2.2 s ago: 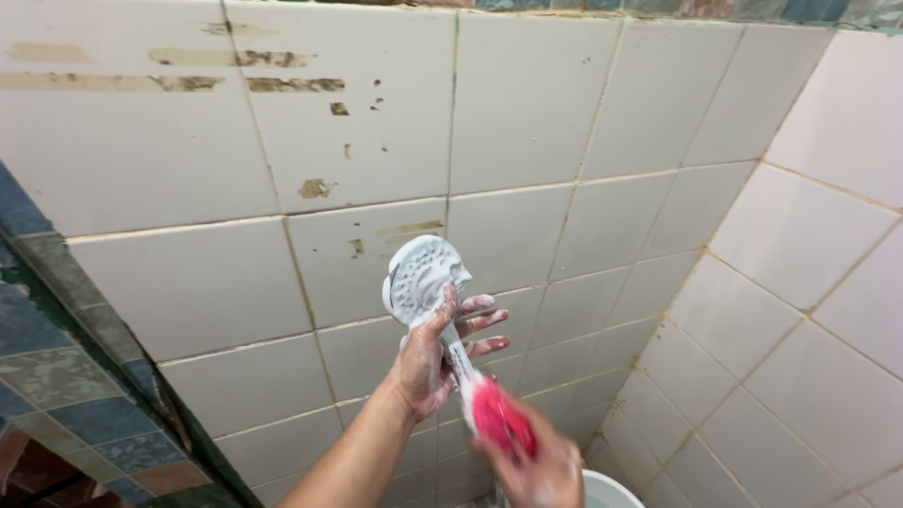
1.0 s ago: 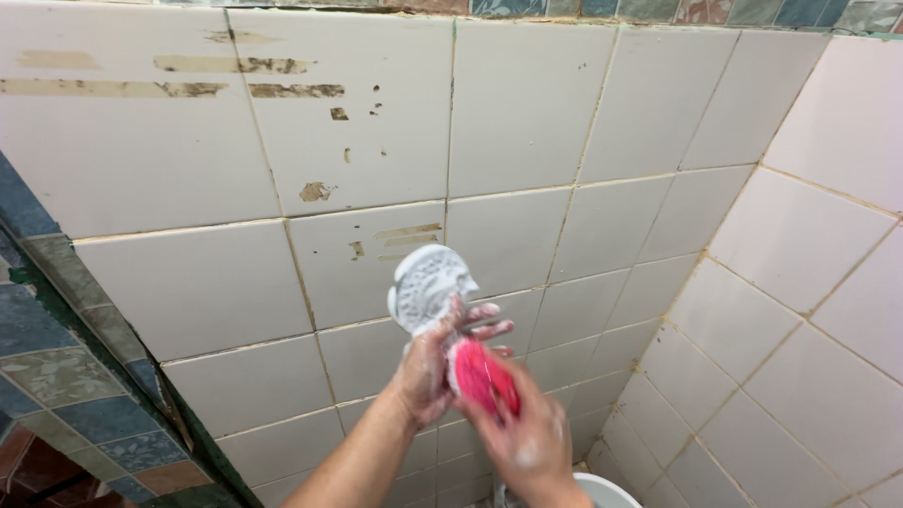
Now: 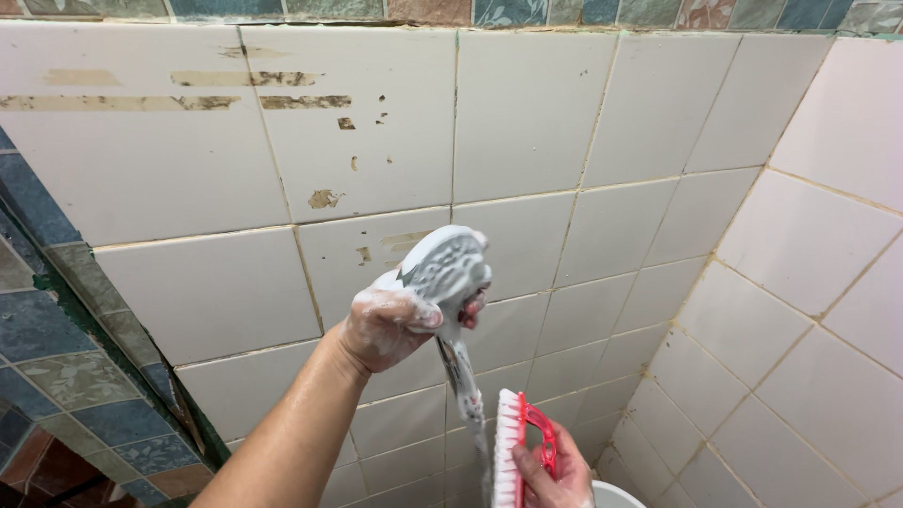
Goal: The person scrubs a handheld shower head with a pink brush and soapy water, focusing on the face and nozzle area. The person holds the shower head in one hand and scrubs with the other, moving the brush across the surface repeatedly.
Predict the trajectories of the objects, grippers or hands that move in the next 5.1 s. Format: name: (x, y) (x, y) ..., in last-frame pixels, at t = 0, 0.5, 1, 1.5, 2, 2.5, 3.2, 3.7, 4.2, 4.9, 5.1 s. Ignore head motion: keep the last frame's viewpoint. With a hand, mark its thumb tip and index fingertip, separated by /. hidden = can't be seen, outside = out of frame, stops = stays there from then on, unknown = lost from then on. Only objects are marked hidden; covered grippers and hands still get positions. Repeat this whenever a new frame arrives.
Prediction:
handheld shower head: (446, 279) (449, 311) (405, 282) (403, 206) (445, 145) (450, 158) (433, 173) (425, 175) (430, 182) stops
pink scrub brush: (519, 449) (503, 436) (481, 326) (478, 278) (459, 222) (456, 231) (442, 303) (444, 287) (444, 294) (434, 327) (442, 251)
left hand: (418, 323)/(477, 244) (431, 347)/(460, 265) (404, 301)/(394, 229) (381, 230)/(416, 149) (402, 152)/(484, 111) (408, 183)/(482, 132) (402, 185)/(468, 138) (394, 185)/(455, 139) (397, 197)/(461, 148) stops
right hand: (512, 446)/(524, 409) (492, 461)/(512, 418) (465, 343)/(489, 306) (456, 298)/(484, 268) (442, 248)/(476, 213) (437, 258)/(472, 231) (424, 306)/(446, 314) (424, 294)/(442, 298) (426, 304)/(439, 296) (421, 317)/(434, 304) (434, 257)/(442, 255)

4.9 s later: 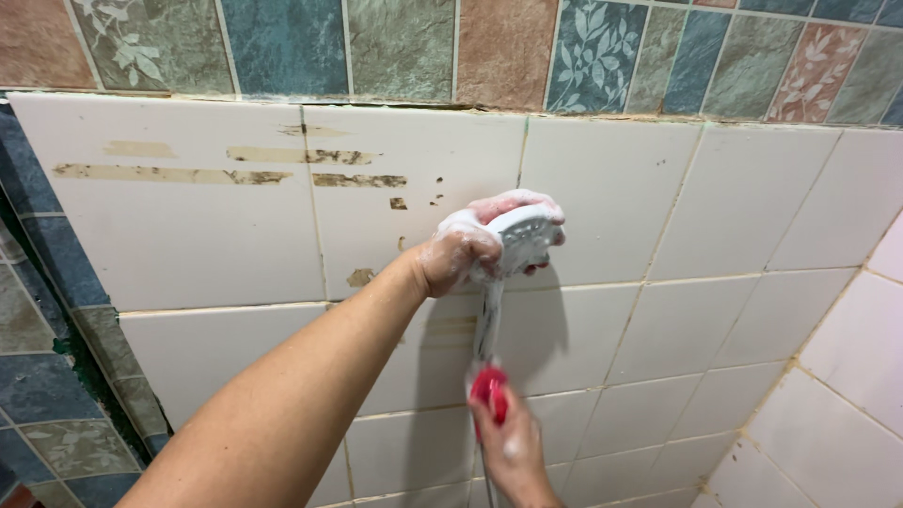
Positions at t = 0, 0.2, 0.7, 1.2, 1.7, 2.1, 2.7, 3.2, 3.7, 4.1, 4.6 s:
handheld shower head: (516, 247) (521, 245) (520, 248) (524, 256) (538, 252) (534, 257) (528, 263) (508, 269) (508, 278) (471, 313) (510, 389)
pink scrub brush: (488, 395) (510, 313) (502, 340) (514, 368) (538, 359) (543, 306) (542, 310) (533, 286) (534, 298) (544, 432) (554, 475)
left hand: (487, 258)/(555, 214) (490, 254)/(555, 212) (516, 264)/(552, 221) (538, 254)/(554, 223) (542, 268)/(564, 221) (535, 250)/(556, 226) (528, 249)/(548, 230) (508, 250)/(530, 233) (511, 260)/(527, 241) (468, 275)/(482, 253) (488, 346)/(497, 335)
right hand: (475, 382)/(489, 368) (503, 320)/(509, 317) (489, 341)/(499, 340) (498, 361)/(506, 365) (518, 351)/(529, 366) (532, 318)/(544, 336) (533, 316)/(544, 335) (531, 295)/(538, 314) (532, 298)/(534, 307) (534, 424)/(533, 426) (522, 494)/(543, 491)

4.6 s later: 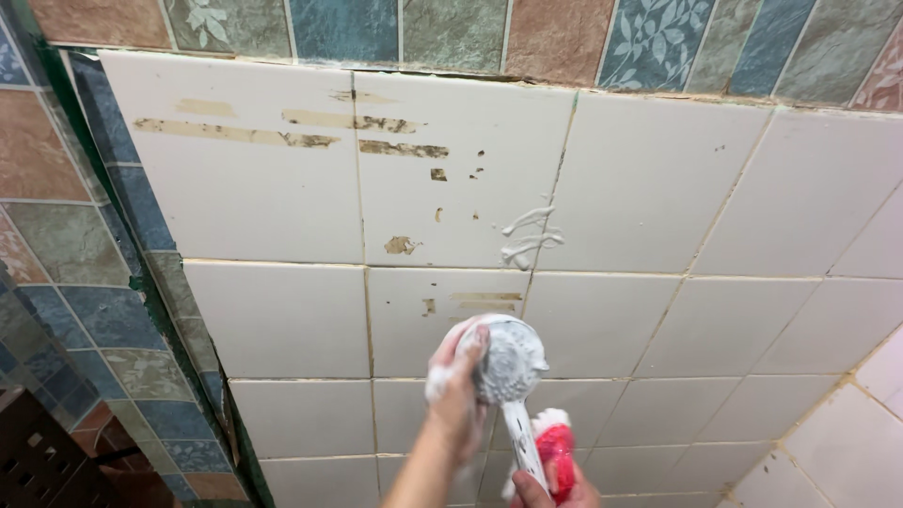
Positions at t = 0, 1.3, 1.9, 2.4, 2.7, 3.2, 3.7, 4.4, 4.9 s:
handheld shower head: (508, 367) (441, 368) (473, 356) (479, 355) (477, 348) (488, 351) (495, 308) (505, 275) (528, 280)
pink scrub brush: (552, 452) (486, 434) (507, 398) (517, 431) (514, 405) (526, 373) (542, 314) (527, 354) (550, 343)
left hand: (481, 326)/(493, 313) (410, 354)/(438, 314) (456, 341)/(473, 307) (444, 333)/(476, 298) (443, 332)/(481, 297) (467, 331)/(503, 309) (482, 292)/(500, 261) (479, 250)/(515, 222) (500, 264)/(533, 240)
right hand: (519, 468)/(541, 466) (517, 388)/(505, 431) (546, 371)/(530, 410) (541, 391)/(521, 424) (546, 377)/(532, 411) (565, 358)/(545, 391) (591, 305)/(557, 326) (556, 311)/(543, 359) (579, 313)/(559, 348)

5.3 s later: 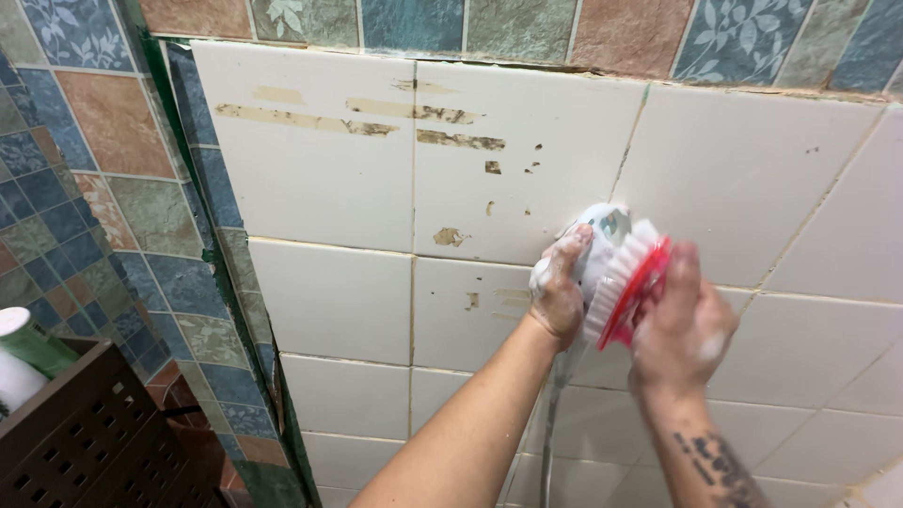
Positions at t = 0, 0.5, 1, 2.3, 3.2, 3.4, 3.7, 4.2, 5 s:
handheld shower head: (593, 257) (586, 252) (595, 242) (590, 234) (590, 245) (580, 242) (566, 235) (540, 234) (571, 263)
pink scrub brush: (629, 288) (600, 309) (586, 340) (571, 359) (573, 353) (635, 229) (581, 295) (536, 227) (627, 232)
left hand: (579, 233)/(617, 214) (562, 226)/(596, 216) (575, 208)/(621, 198) (565, 194)/(616, 183) (569, 207)/(616, 197) (569, 207)/(596, 196) (543, 205)/(586, 199) (523, 217)/(562, 207) (542, 216)/(602, 235)
right hand: (687, 276)/(652, 306) (648, 289)/(615, 326) (623, 301)/(595, 332) (607, 322)/(579, 336) (607, 319)/(580, 337) (687, 195)/(645, 235) (613, 260)/(594, 277) (543, 215)/(542, 234) (643, 189)/(638, 224)

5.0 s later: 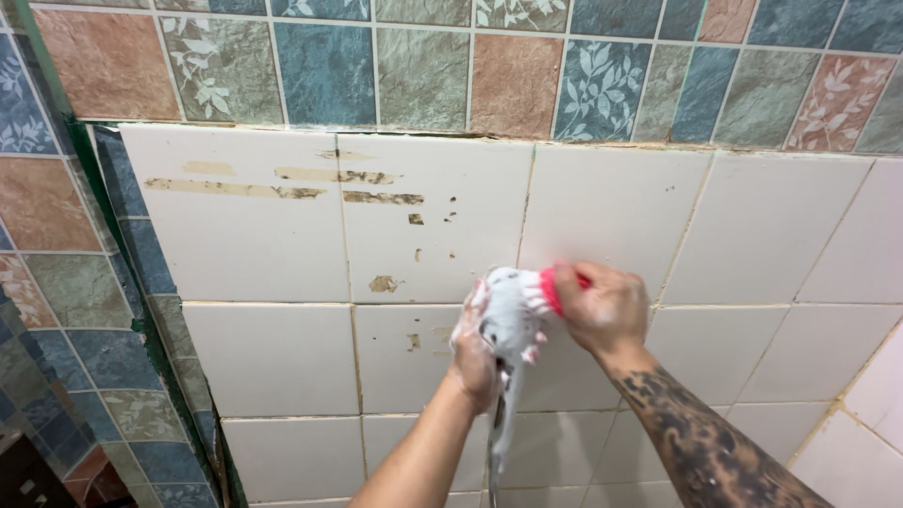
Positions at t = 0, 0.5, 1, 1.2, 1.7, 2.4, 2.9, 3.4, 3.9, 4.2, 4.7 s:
handheld shower head: (511, 325) (531, 357) (512, 357) (501, 352) (509, 356) (505, 375) (511, 348) (508, 338) (515, 336) (530, 366) (511, 408)
pink scrub brush: (550, 291) (557, 298) (548, 316) (516, 327) (531, 351) (528, 354) (544, 389) (535, 432) (543, 364) (588, 359) (536, 367)
left hand: (477, 286)/(531, 294) (489, 328)/(554, 339) (477, 334)/(524, 337) (496, 315)/(535, 297) (484, 314)/(529, 310) (495, 347)/(512, 325) (492, 302)/(514, 294) (485, 292)/(501, 288) (502, 289)/(522, 290) (551, 344)/(540, 335) (545, 434)/(552, 381)
right hand: (554, 254)/(557, 282) (554, 264)/(574, 298) (557, 274)/(559, 297) (521, 309)/(546, 332) (532, 327)/(555, 351) (535, 331)/(536, 347) (543, 379)/(547, 385) (544, 400)/(545, 419) (551, 346)/(551, 369) (616, 332)/(603, 370) (530, 369)/(548, 354)

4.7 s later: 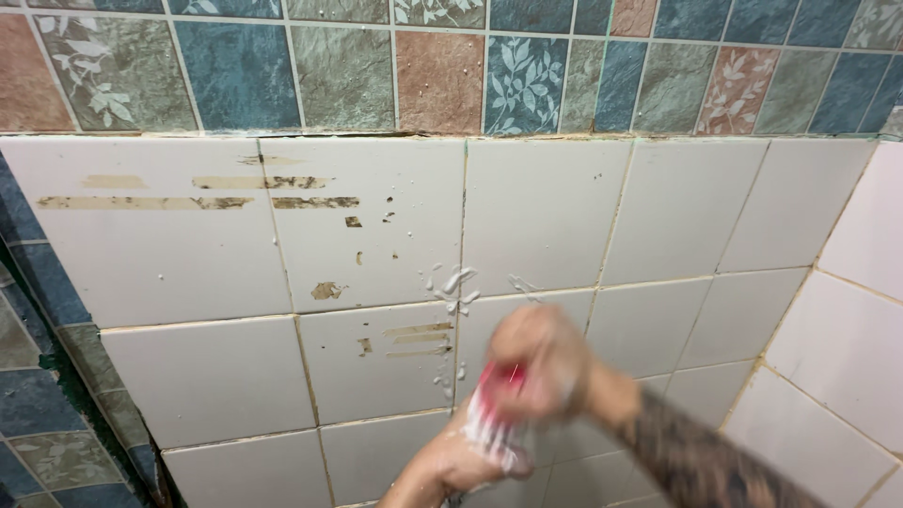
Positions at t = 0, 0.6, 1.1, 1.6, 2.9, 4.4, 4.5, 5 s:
handheld shower head: (487, 440) (458, 420) (448, 426) (456, 355) (456, 363) (487, 344) (472, 336) (460, 342)
pink scrub brush: (499, 398) (463, 369) (447, 388) (514, 294) (505, 446) (519, 420) (521, 404) (482, 489)
left hand: (522, 465)/(527, 409) (484, 435)/(491, 382) (495, 416)/(497, 400) (477, 338)/(455, 327) (439, 329)/(438, 330) (473, 305)/(469, 303) (458, 302)/(459, 304) (448, 304)/(446, 308)
right hand: (493, 400)/(511, 383) (454, 362)/(475, 347) (441, 385)/(464, 374) (529, 253)/(520, 262) (494, 470)/(509, 424) (505, 440)/(521, 395) (504, 428)/(521, 386) outside/(477, 492)

